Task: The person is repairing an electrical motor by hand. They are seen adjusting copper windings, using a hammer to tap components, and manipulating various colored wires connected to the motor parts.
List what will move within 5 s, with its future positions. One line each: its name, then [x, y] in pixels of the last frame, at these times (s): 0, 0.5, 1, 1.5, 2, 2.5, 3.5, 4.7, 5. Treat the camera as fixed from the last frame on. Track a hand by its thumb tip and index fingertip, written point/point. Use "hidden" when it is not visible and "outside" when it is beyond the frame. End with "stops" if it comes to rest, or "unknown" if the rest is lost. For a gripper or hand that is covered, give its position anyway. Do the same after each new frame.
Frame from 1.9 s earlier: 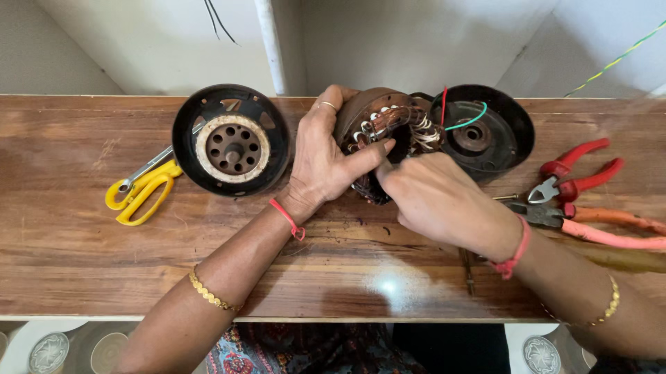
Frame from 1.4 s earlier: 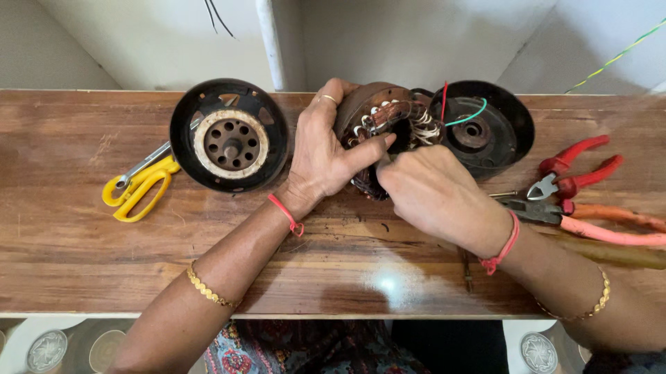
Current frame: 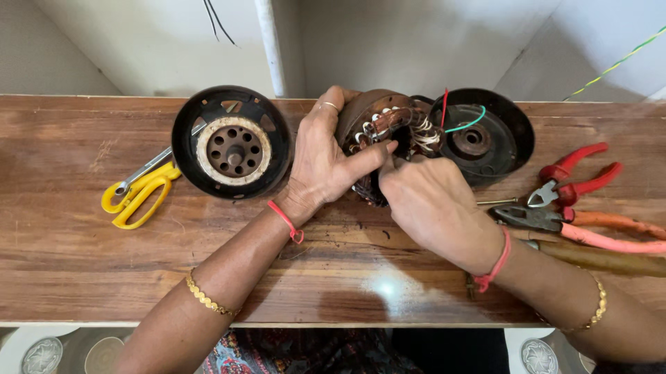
brown sandpaper strip: [399, 162] [396, 158] [526, 64] [512, 95] [466, 129] [407, 172] [371, 162] hidden hidden
black motor end cover with central bearing: [481, 136] [481, 136] [481, 136] [477, 138] [473, 155] [477, 148] stops
left hand: [389, 145]/[362, 107] [390, 144]/[361, 106] [422, 129]/[369, 73] [399, 139]/[378, 108] [386, 138]/[370, 85] [396, 131]/[370, 92] stops
right hand: [405, 193]/[400, 176] [414, 191]/[399, 179] [538, 79]/[527, 59] [496, 113]/[506, 97] [520, 156]/[533, 132] [434, 178]/[412, 165] [394, 177]/[376, 175] [388, 180]/[366, 173] [398, 183]/[369, 171]

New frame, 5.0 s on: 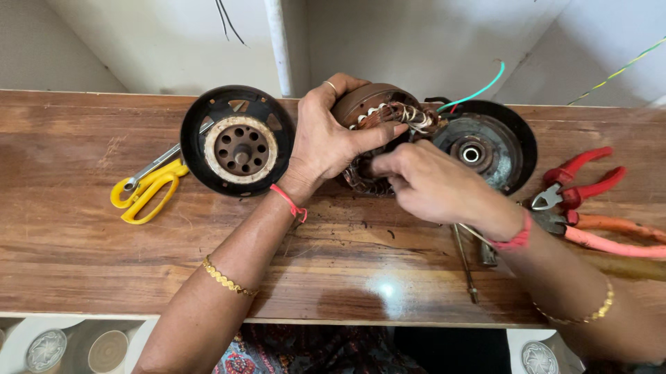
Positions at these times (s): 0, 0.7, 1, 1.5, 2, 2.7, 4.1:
brown sandpaper strip: hidden hidden hidden [372, 173] [382, 152] [410, 162] [425, 156]
right hand: [403, 184]/[374, 171] [409, 183]/[382, 169] [409, 181]/[383, 169] [399, 186]/[367, 173] [381, 156]/[372, 151] [431, 156]/[407, 143] [429, 158]/[426, 138]

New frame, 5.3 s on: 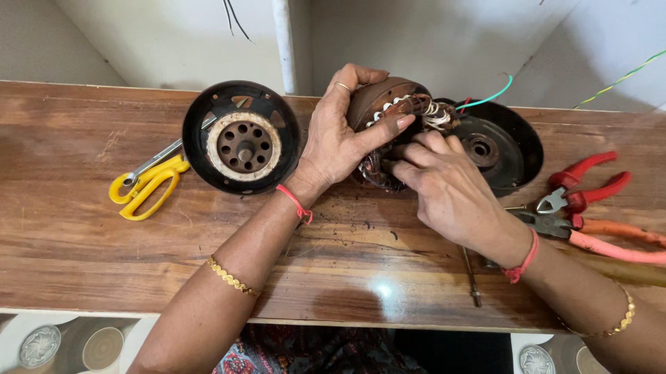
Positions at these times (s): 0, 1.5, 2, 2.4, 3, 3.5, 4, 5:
left hand: [407, 123]/[380, 82] [410, 122]/[380, 84] [405, 121]/[377, 88] [406, 121]/[378, 89] [406, 122]/[379, 88] [407, 113]/[380, 86] [385, 95]/[380, 88] [384, 93]/[379, 86]
right hand: [422, 196]/[396, 173] [410, 180]/[399, 172] [397, 161]/[382, 134] [399, 146]/[389, 131] [399, 161]/[381, 144] [435, 155]/[408, 143] [419, 187]/[402, 163] [421, 176]/[408, 154]

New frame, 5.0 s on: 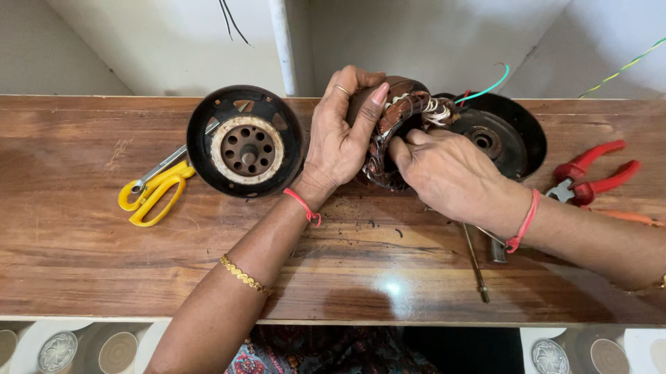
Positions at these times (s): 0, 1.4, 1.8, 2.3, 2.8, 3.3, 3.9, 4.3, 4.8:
motor stator with copper windings: [395, 131] [403, 130] [403, 131] [406, 135] [402, 132] [400, 134] [405, 136] stops
brown sandpaper strip: hidden [410, 143] [410, 145] [419, 152] hidden hidden hidden [408, 169] [472, 141]
right hand: [423, 172]/[409, 151] [408, 143]/[402, 122] [403, 145]/[401, 123] [404, 157]/[401, 139] [415, 177]/[403, 158] [426, 195]/[411, 174] [434, 197]/[413, 167] [423, 172]/[404, 159] [495, 140]/[476, 122]

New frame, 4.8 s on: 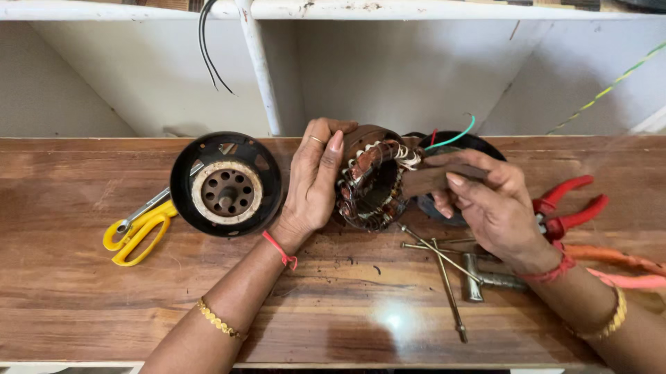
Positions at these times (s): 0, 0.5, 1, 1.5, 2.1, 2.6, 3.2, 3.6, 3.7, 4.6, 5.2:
brown sandpaper strip: [435, 179] [446, 184] [416, 131] [354, 123] [334, 149] [342, 143] [344, 144] [355, 139] [337, 150] [337, 150] [355, 137]
left hand: [336, 135]/[350, 130] [312, 127]/[334, 131] [329, 130]/[340, 147] [327, 129]/[340, 139] [327, 126]/[339, 143] [330, 126]/[342, 143] [331, 127]/[341, 144] stops
right hand: [455, 178]/[437, 161] [469, 187]/[451, 166] [466, 120]/[440, 126] [356, 126]/[350, 103] [355, 148]/[346, 150] [363, 143]/[351, 141] [365, 141]/[355, 139] [367, 135]/[358, 134] [354, 147]/[354, 146] [355, 146]/[350, 146] [364, 136]/[358, 132]

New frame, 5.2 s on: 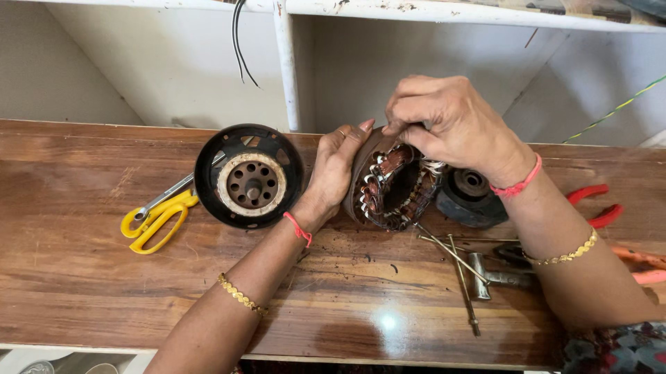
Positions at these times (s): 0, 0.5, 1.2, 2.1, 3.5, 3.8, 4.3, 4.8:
brown sandpaper strip: [391, 134] [398, 136] [451, 79] [418, 137] [409, 123] stops
right hand: [400, 134]/[395, 129] [408, 130]/[402, 124] [449, 74]/[460, 68] [425, 137]/[416, 129] [401, 142]/[387, 112] [397, 141]/[387, 127] [397, 146]/[394, 129] [399, 145]/[396, 131]

